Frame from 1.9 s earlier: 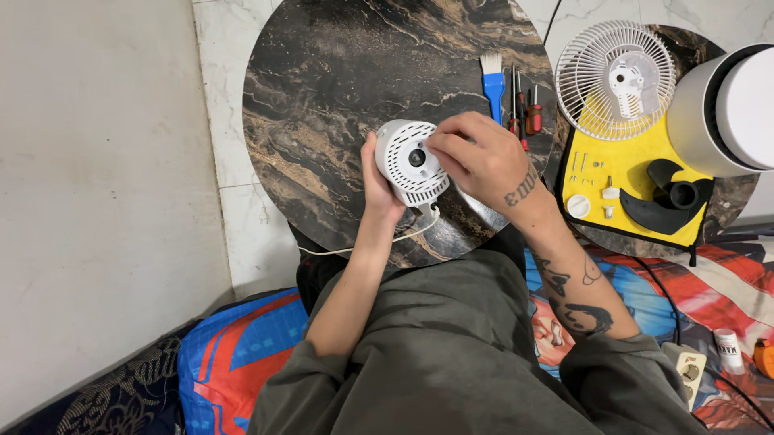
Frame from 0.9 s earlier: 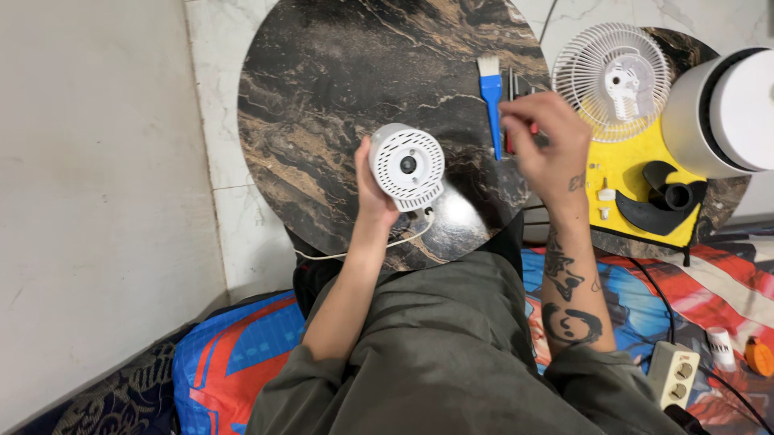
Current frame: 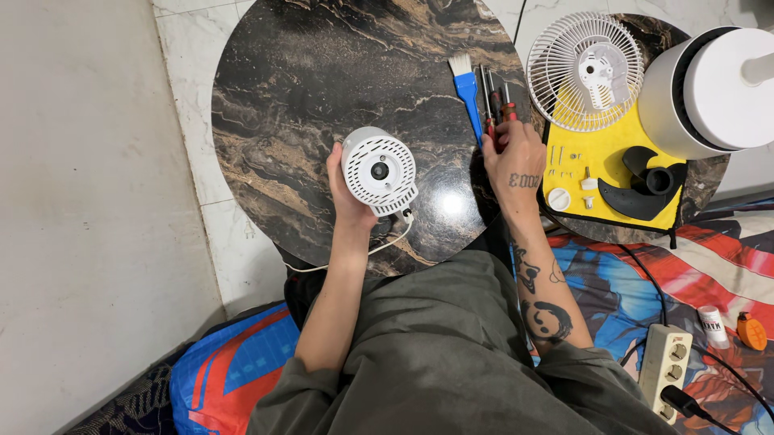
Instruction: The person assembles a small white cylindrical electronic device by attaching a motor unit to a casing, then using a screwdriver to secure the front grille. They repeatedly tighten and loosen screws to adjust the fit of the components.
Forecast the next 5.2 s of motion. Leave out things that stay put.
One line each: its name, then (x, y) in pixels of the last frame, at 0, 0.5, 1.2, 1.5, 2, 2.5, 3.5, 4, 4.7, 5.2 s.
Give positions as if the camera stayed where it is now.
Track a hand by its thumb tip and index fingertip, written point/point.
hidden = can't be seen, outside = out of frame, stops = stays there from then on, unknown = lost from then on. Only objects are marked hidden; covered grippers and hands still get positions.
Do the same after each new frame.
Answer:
white cylindrical fan motor housing: (379, 169) (379, 168) (372, 165) (374, 166) (376, 166) (379, 166) (366, 160) (380, 166) stops
long red-handled screwdriver: (490, 116) (494, 115) (417, 217) (389, 237) (375, 243) hidden (373, 213) hidden hidden hidden
left hand: (336, 147)/(375, 139) (333, 146)/(375, 137) (325, 143)/(368, 134) (326, 144)/(366, 133) (328, 144)/(368, 133) (332, 147)/(367, 134) (317, 144)/(353, 129) (332, 147)/(370, 135) stops
right hand: (485, 137)/(500, 133) (502, 122)/(514, 125) (491, 195)/(502, 181) (481, 196)/(489, 183) (477, 195)/(484, 179) (460, 190)/(453, 174) (426, 164)/(440, 146) (420, 196)/(421, 166) (435, 176)/(423, 143) (448, 175)/(426, 132)

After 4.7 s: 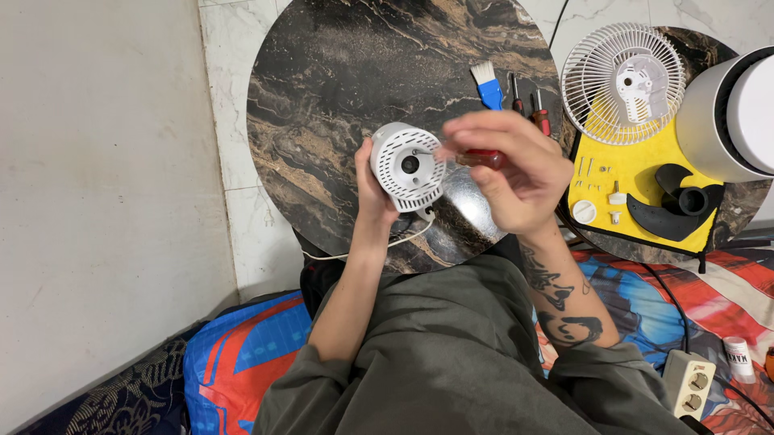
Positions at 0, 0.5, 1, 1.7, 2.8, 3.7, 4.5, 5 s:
white cylindrical fan motor housing: (408, 164) (409, 163) (411, 163) (418, 164) (419, 160) (420, 160) (415, 160) (382, 144)
long red-handled screwdriver: (462, 157) (463, 155) (462, 154) (458, 174) (469, 166) (468, 161) (470, 159) (475, 154)
left hand: (366, 141)/(407, 131) (367, 139)/(401, 130) (369, 139)/(407, 133) (376, 136)/(416, 132) (375, 134)/(416, 133) (375, 138)/(412, 131) (370, 139)/(408, 132) (336, 133)/(361, 120)
right hand: (474, 167)/(464, 135) (487, 168)/(469, 123) (481, 174)/(471, 151) (465, 192)/(450, 157) (468, 174)/(488, 150) (493, 187)/(476, 160) (474, 168)/(499, 145) (470, 173)/(482, 147)

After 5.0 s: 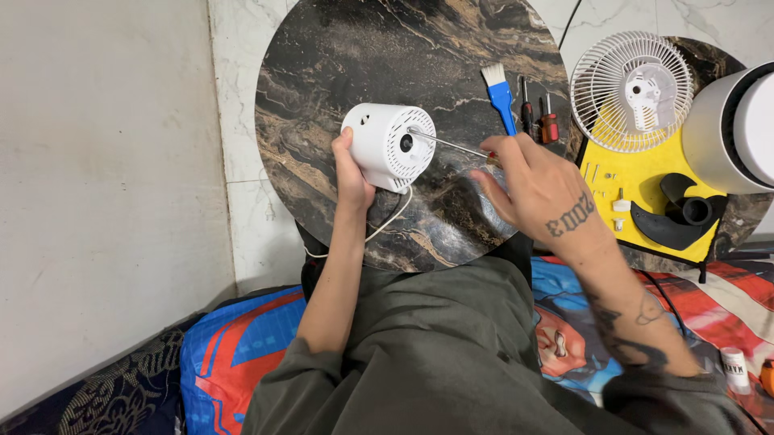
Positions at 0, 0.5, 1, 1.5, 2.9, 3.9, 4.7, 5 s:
left hand: (343, 131)/(368, 119) (351, 142)/(370, 128) (354, 142)/(366, 132) (350, 143)/(368, 130) (346, 143)/(370, 144) (335, 144)/(361, 132) (344, 148)/(361, 135) (347, 147)/(364, 135)
right hand: (478, 173)/(490, 148) (515, 164)/(494, 138) (511, 165)/(496, 145) (492, 164)/(500, 160) (478, 177)/(493, 168) (491, 171)/(477, 150) (489, 172)/(504, 151) (500, 163)/(507, 147)

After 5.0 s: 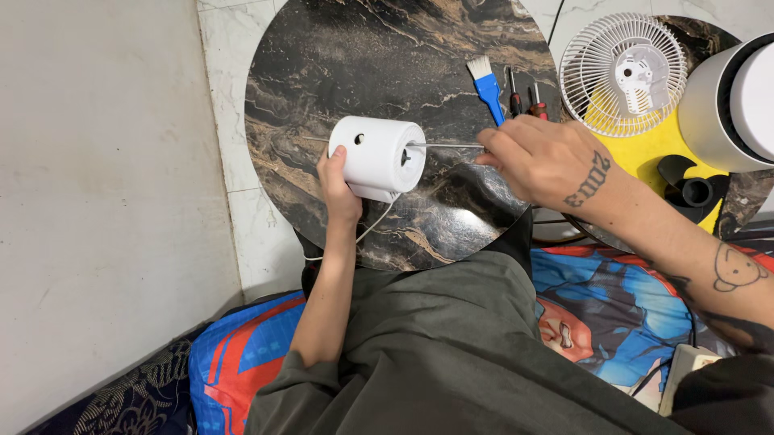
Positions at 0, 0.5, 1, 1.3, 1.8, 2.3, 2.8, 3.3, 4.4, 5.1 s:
long red-handled screwdriver: (479, 146) (479, 148) (480, 143) (482, 136) (479, 136) (483, 138) (472, 139) (473, 139) (421, 170) (413, 164)
left hand: (338, 149)/(356, 136) (330, 150)/(351, 135) (337, 151)/(358, 139) (328, 151)/(353, 135) (328, 148)/(355, 133) (326, 147)/(353, 132) (329, 148)/(353, 132) (329, 151)/(349, 136) (320, 150)/(355, 132) (321, 151)/(357, 130)
right hand: (487, 158)/(494, 141) (487, 164)/(494, 137) (488, 145)/(486, 116) (497, 140)/(498, 130) (481, 150)/(500, 134) (487, 153)/(501, 132) (473, 138)/(493, 134) (478, 142)/(497, 140) (442, 199)/(438, 172) (416, 185)/(423, 158)

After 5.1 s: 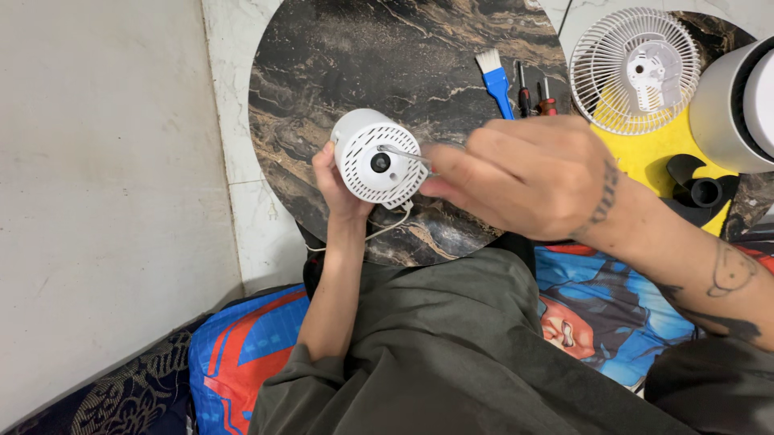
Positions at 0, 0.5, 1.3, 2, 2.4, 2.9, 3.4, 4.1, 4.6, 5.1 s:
long red-handled screwdriver: (428, 161) (427, 145) (428, 144) (421, 136) (429, 134) (431, 127) (461, 136) (460, 153) stops
left hand: (327, 145)/(364, 125) (333, 140)/(364, 122) (343, 137)/(377, 121) (344, 138)/(378, 121) (343, 136)/(375, 121) (344, 136)/(375, 122) (330, 145)/(352, 132) (332, 154)/(344, 138) (332, 155)/(345, 141) (335, 153)/(351, 143)
right hand: (430, 183)/(440, 155) (443, 168)/(431, 141) (431, 163)/(456, 141) (420, 144)/(466, 133) (426, 157)/(441, 126) (458, 138)/(440, 115) (505, 142)/(484, 119) (499, 155)/(474, 135) (462, 156)/(461, 162) (489, 161)/(473, 140)

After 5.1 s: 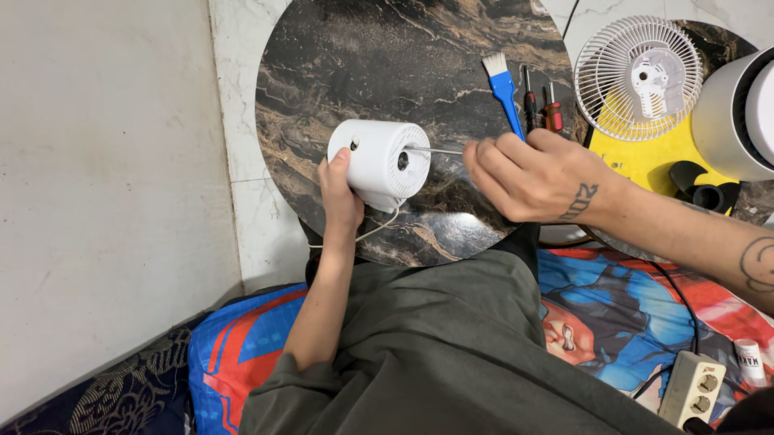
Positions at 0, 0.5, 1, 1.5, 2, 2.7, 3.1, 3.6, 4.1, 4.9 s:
white cylindrical fan motor housing: (377, 160) (378, 161) (379, 160) (383, 161) (385, 162) (380, 162) (384, 162) (397, 167) (404, 170) (403, 170)
long red-handled screwdriver: (466, 152) (485, 169) (465, 163) (470, 166) (483, 166) (464, 163) (488, 158) (503, 193) (513, 197) (512, 197)
left hand: (341, 154)/(357, 143) (346, 156)/(355, 139) (339, 149)/(365, 137) (348, 152)/(366, 142) (360, 156)/(366, 147) (339, 153)/(361, 141) (347, 155)/(365, 146) (371, 151)/(381, 146) (380, 154)/(390, 152) (378, 154)/(389, 150)
right hand: (494, 164)/(479, 143) (472, 183)/(471, 175) (496, 178)/(475, 156) (498, 177)/(478, 155) (482, 162)/(476, 182) (498, 181)/(473, 158) (481, 168)/(503, 152) (498, 204)/(513, 195) (498, 206)/(526, 194) (497, 198)/(518, 197)

